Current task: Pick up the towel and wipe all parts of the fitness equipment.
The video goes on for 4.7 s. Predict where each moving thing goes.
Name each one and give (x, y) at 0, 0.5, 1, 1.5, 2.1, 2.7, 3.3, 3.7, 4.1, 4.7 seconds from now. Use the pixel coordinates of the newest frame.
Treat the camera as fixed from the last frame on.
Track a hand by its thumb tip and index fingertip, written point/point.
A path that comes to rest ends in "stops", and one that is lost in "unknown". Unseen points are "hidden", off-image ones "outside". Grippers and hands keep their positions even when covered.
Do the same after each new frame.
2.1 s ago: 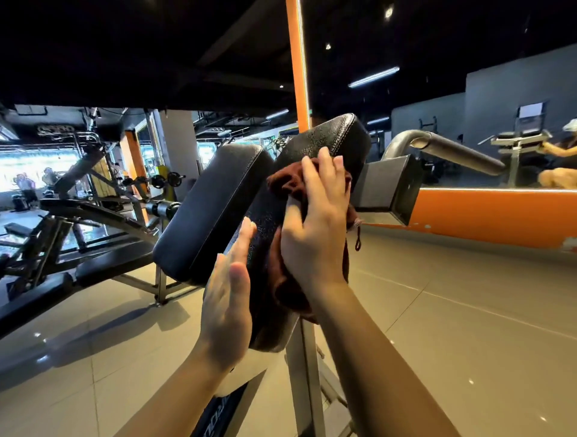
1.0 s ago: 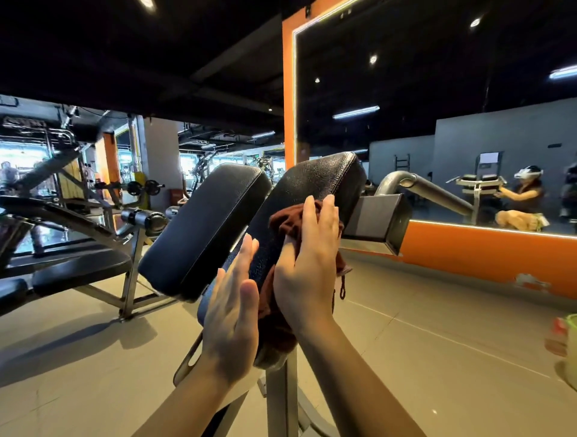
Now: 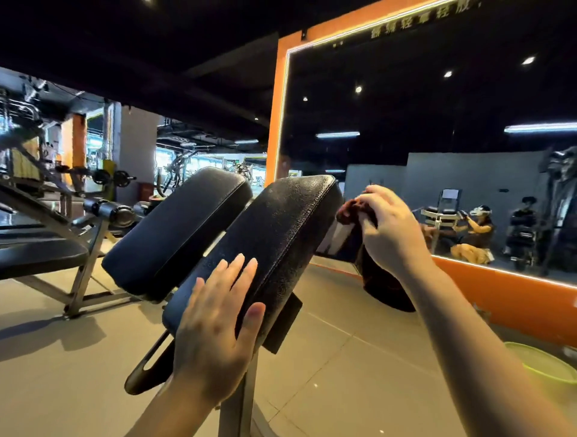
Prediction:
dark brown towel: (379, 248) (356, 279) (343, 285) (287, 239) (297, 216) (225, 405) hidden hidden hidden hidden
left hand: (255, 294)/(252, 255) (253, 295)/(249, 259) (234, 291)/(230, 254) (192, 299)/(176, 265) (188, 294)/(173, 258) (145, 416)/(151, 386) unknown
right hand: (359, 210)/(355, 203) (350, 274)/(345, 251) (335, 273)/(337, 252) (237, 231)/(243, 217) (268, 204)/(260, 201) (190, 370)/(167, 352) unknown

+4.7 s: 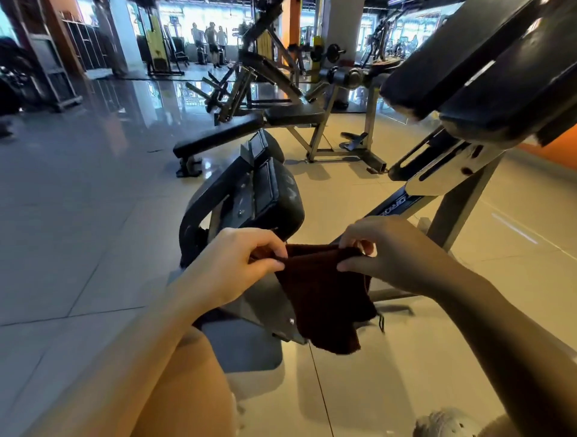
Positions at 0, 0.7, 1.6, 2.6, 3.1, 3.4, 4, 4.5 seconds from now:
dark brown towel: (326, 290) (269, 195) (275, 191) (277, 175) (282, 204) (279, 184) (283, 199) (285, 183)
left hand: (283, 262)/(293, 258) (240, 178)/(235, 162) (248, 184)/(244, 163) (256, 184)/(248, 160) (257, 185)/(244, 158) (265, 183)/(257, 155) (274, 184)/(255, 159) (226, 183)/(223, 166)
right hand: (332, 262)/(330, 252) (269, 180)/(266, 166) (280, 183)/(279, 164) (279, 155)/(276, 146) (286, 197)/(283, 170) (283, 162)/(279, 150) (290, 184)/(287, 163) (286, 180)/(277, 169)

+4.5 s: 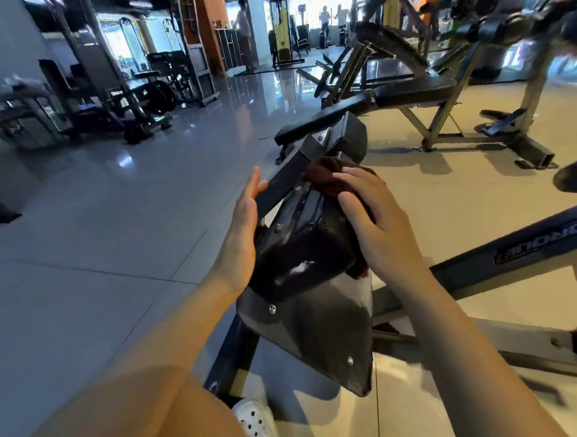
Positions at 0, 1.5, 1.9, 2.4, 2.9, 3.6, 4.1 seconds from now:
dark brown towel: (341, 194) (327, 252) (306, 270) (319, 253) (333, 247) (328, 255) (294, 267)
left hand: (252, 191)/(261, 166) (217, 247)/(276, 246) (213, 245)/(269, 243) (218, 240)/(283, 246) (208, 232)/(276, 245) (209, 244)/(273, 242) (201, 249)/(270, 247)
right hand: (341, 190)/(331, 171) (342, 272)/(307, 264) (276, 295)/(277, 293) (297, 295)/(290, 284) (338, 266)/(313, 258) (330, 276)/(312, 257) (284, 292)/(288, 284)

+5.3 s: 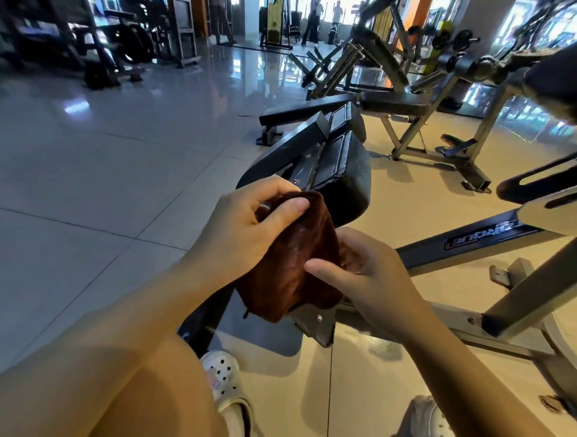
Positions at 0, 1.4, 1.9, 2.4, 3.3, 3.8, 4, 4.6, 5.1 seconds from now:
dark brown towel: (290, 257) (335, 223) (319, 220) (302, 216) (367, 157) (355, 143) (362, 168) (375, 172) (368, 152)
left hand: (309, 201)/(317, 202) (259, 210)/(279, 192) (262, 201)/(283, 203) (265, 189)/(289, 202) (336, 135)/(320, 115) (332, 134)/(305, 113) (335, 132)/(313, 111) (364, 141)/(332, 118) (354, 143)/(328, 122)
right hand: (304, 254)/(304, 248) (345, 235)/(317, 218) unknown

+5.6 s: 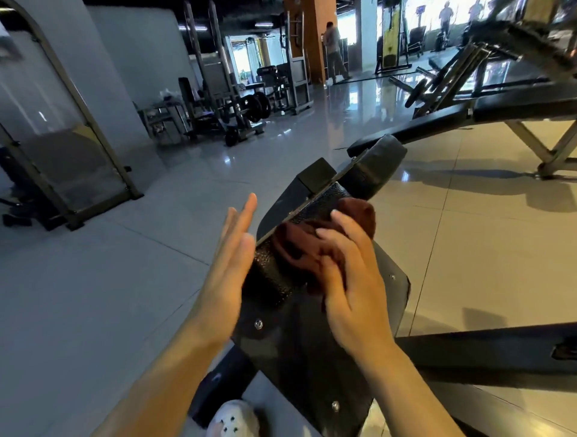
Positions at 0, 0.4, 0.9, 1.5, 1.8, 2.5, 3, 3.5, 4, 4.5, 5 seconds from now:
dark brown towel: (320, 241) (326, 262) (340, 207) (312, 304) (351, 228) (335, 244) (322, 257) (347, 229) (328, 261) (289, 304) (303, 297)
left hand: (257, 234)/(261, 193) (285, 224)/(294, 188) (289, 233)/(303, 197) (309, 244)/(313, 207) (302, 247)/(307, 210) unknown
right hand: (323, 252)/(316, 225) (320, 286)/(341, 249) (356, 210)/(371, 191) (317, 302)/(317, 260) (359, 223)/(365, 216) unknown

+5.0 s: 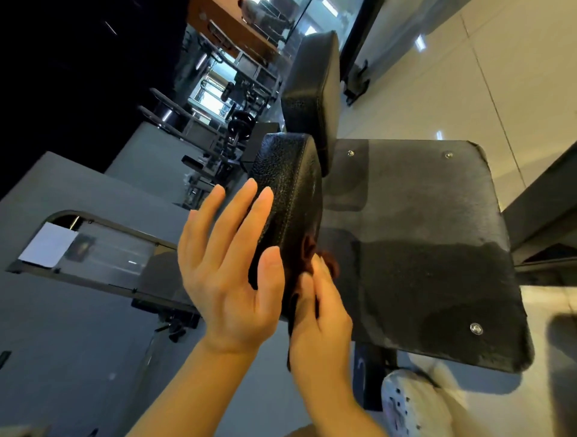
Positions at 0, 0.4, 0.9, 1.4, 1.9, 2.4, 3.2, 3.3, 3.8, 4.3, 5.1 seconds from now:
dark brown towel: (314, 263) (321, 215) (276, 184) (333, 160) (304, 227) (318, 237) (310, 291) (312, 280) (309, 202) (314, 239) (319, 204)
left hand: (263, 236)/(262, 193) (259, 242)/(260, 190) (254, 236)/(228, 171) (252, 240)/(245, 183) (258, 244)/(241, 183) (275, 234)/(268, 183) (256, 243)/(257, 184) (255, 244)/(256, 183) (243, 237)/(242, 180) (257, 237)/(246, 181) (248, 242)/(244, 185)
right hand: (308, 266)/(305, 237) (321, 211)/(316, 195) (272, 192)/(275, 157) (323, 161)/(329, 143) (302, 203)/(288, 185) (312, 229)/(310, 215) (306, 286)/(299, 263) (303, 272)/(296, 253) (301, 196)/(291, 175) (295, 245)/(312, 207) (322, 205)/(323, 179)

